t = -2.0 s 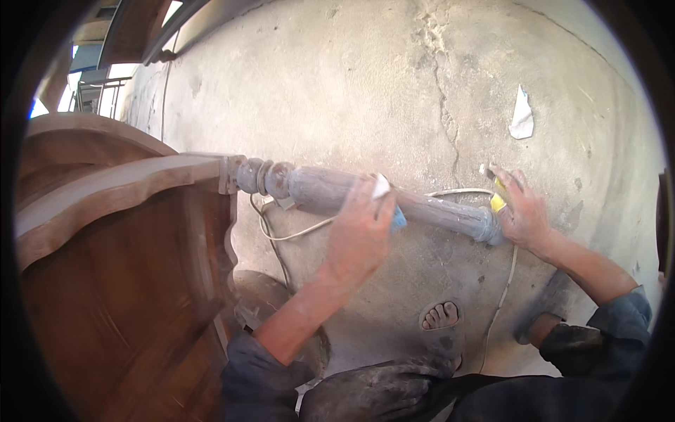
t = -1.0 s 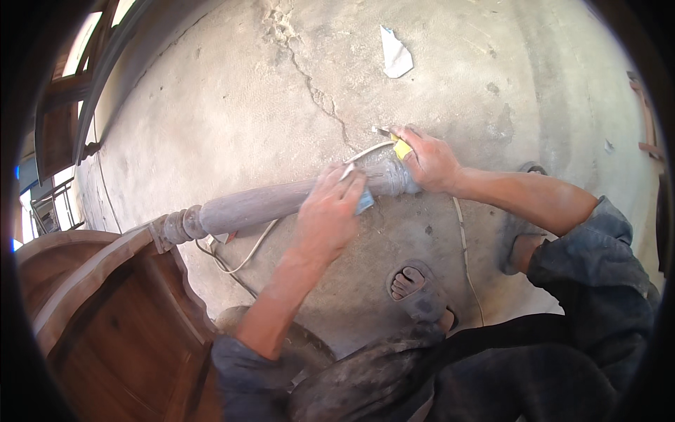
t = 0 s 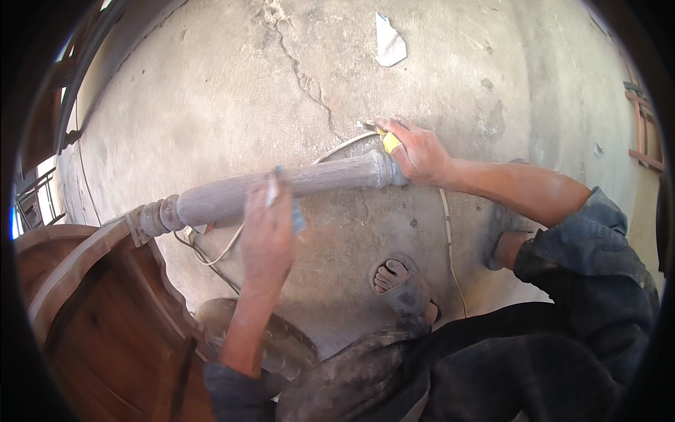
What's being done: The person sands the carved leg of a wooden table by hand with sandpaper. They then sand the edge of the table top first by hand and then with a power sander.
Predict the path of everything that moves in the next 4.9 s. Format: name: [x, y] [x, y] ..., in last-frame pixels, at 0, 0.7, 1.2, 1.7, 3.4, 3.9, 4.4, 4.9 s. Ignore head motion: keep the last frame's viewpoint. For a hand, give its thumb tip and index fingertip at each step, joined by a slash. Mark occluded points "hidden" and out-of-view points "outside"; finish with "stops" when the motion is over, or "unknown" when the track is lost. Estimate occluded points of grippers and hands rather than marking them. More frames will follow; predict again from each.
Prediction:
blue and white folded sandpaper: [287, 205] [365, 180] [199, 240] [182, 212] [166, 215] [169, 214] [183, 212] [183, 203]
yellow-handled knife: [389, 139] [407, 132] [404, 133] [403, 137] stops
left hand: [281, 211]/[283, 182] [367, 192]/[356, 159] [202, 250]/[181, 225] [183, 215]/[175, 197] [170, 230]/[157, 202] [168, 221]/[164, 201] [178, 209]/[177, 197] [187, 213]/[180, 188]
right hand: [390, 143]/[379, 119] [410, 136]/[394, 115] [408, 138]/[390, 119] [407, 142]/[391, 121] stops

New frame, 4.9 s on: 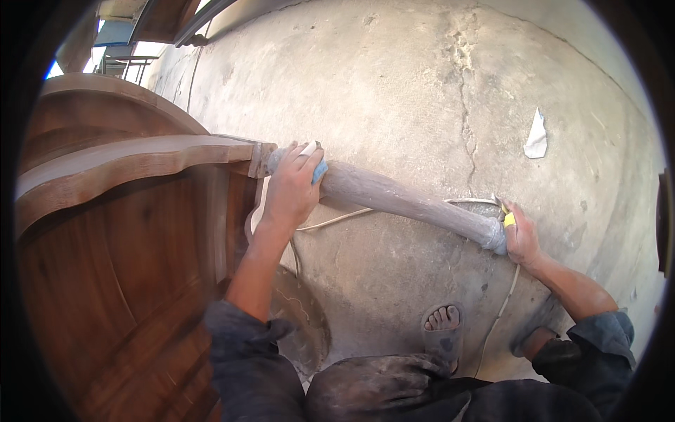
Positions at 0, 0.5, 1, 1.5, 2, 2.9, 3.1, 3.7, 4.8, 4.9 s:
blue and white folded sandpaper: [317, 166] [309, 197] [305, 183] [286, 184] [305, 216] [281, 165] [277, 202] [275, 206] [308, 169] [303, 192]
left hand: [316, 176]/[322, 152] [315, 195]/[317, 167] [304, 197]/[302, 167] [295, 186]/[289, 162] [301, 208]/[297, 179] [275, 189]/[267, 155] [271, 198]/[265, 167] [268, 208]/[260, 174] [306, 185]/[302, 154] [307, 199]/[301, 168]

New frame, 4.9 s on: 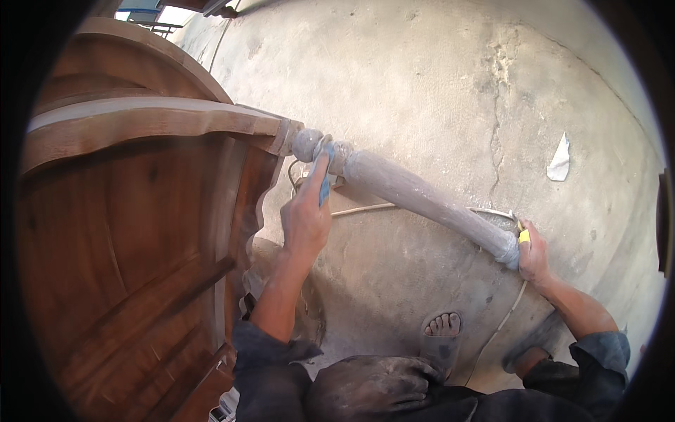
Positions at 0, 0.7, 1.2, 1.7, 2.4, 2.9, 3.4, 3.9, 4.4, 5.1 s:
blue and white folded sandpaper: [325, 179] [351, 172] [308, 158] [331, 156] [275, 188] [251, 184] [247, 194] [258, 206] hidden hidden
yellow-handled knife: [523, 234] [520, 237] [521, 234] [520, 234] [492, 183] [507, 164] [391, 114] [358, 126] [338, 117] [331, 131]
left hand: [328, 188]/[326, 155] [341, 180]/[345, 145] [316, 151]/[314, 145] [325, 175]/[332, 141] [275, 181]/[261, 158] [254, 176]/[244, 162] [249, 187]/[239, 178] [254, 195]/[243, 189] [256, 198]/[252, 196] [254, 204]/[246, 200]
right hand: [524, 241]/[520, 223] [522, 240]/[517, 221] [523, 244]/[518, 223] [522, 241]/[518, 222] [499, 196]/[491, 166] [519, 172]/[493, 138] [402, 115]/[373, 108] [363, 123]/[351, 119] [351, 119]/[320, 129] [343, 132]/[325, 136]

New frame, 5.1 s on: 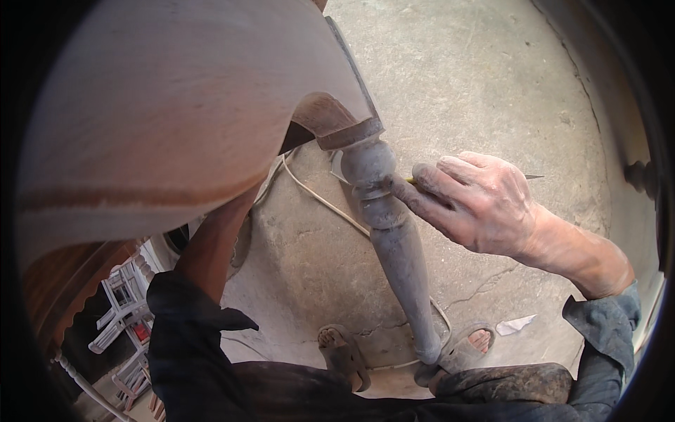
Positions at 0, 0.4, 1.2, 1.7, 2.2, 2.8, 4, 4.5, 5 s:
yellow-handled knife: [413, 180] [403, 176] [432, 175] [413, 175] [478, 175] [435, 245] [423, 254] [432, 246] [437, 243]
left hand: [245, 125]/[239, 112] [248, 116]/[242, 105] [247, 121]/[235, 106] [247, 125]/[239, 111] [247, 125]/[252, 120] [251, 120]/[251, 114] [256, 115]/[245, 99] [253, 114]/[246, 100] [249, 117]/[240, 105]
right hand: [423, 196]/[402, 179] [413, 195]/[394, 184] [440, 183]/[397, 178] [422, 187]/[395, 176] [465, 161]/[439, 161] [410, 215]/[395, 181] [404, 213]/[390, 183] [403, 205]/[388, 175] [406, 202]/[392, 173]

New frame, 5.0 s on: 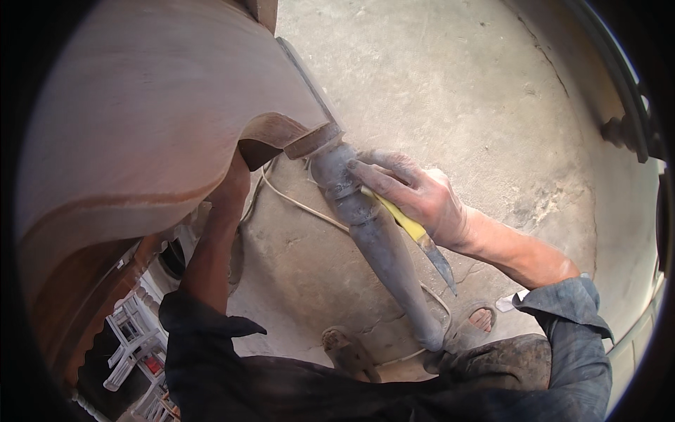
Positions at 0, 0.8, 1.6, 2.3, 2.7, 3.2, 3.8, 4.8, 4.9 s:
yellow-handled knife: [413, 229] [410, 238] [421, 234] [418, 269] [424, 267] [425, 264] [423, 266] [415, 275] [419, 273]
left hand: [225, 139]/[215, 129] [228, 139]/[223, 128] [229, 138]/[222, 132] [225, 130]/[212, 113] [226, 127]/[212, 113] [225, 127]/[210, 114] [224, 129]/[209, 117] [228, 126]/[213, 113] [228, 127]/[213, 113]
right hand: [378, 195]/[359, 170] [379, 203]/[363, 183] [386, 202]/[374, 187] [387, 234]/[379, 209] [395, 235]/[381, 213] [391, 231]/[380, 210] [391, 237]/[379, 224] stops

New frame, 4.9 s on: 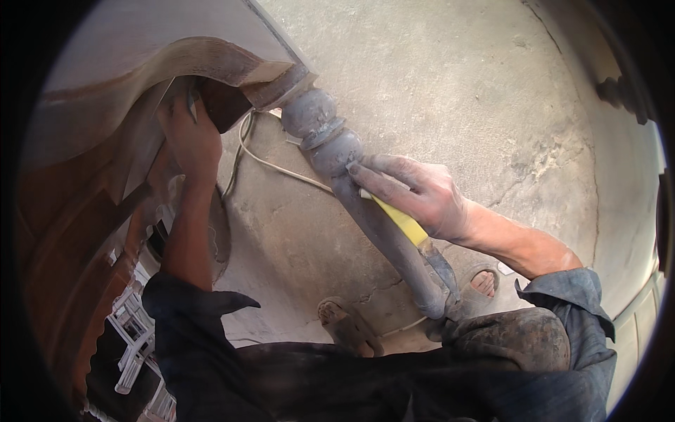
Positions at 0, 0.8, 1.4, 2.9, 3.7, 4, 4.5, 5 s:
blue and white folded sandpaper: [193, 103] [277, 211] [308, 161] [309, 200] [340, 198] [338, 192] [342, 193] [349, 182]
yellow-handled knife: [411, 229] [452, 140] stops
left hand: [199, 94]/[184, 83] [257, 227]/[277, 177] [290, 186]/[322, 135] [301, 217]/[325, 164] [321, 219]/[360, 179] [313, 218]/[350, 174] [319, 217]/[362, 179] [318, 209]/[356, 170]
right hand: [375, 188]/[361, 171] [445, 121]/[444, 87] [444, 121]/[440, 88] [447, 120]/[442, 88] [445, 126]/[442, 92] [448, 122]/[442, 88] stops

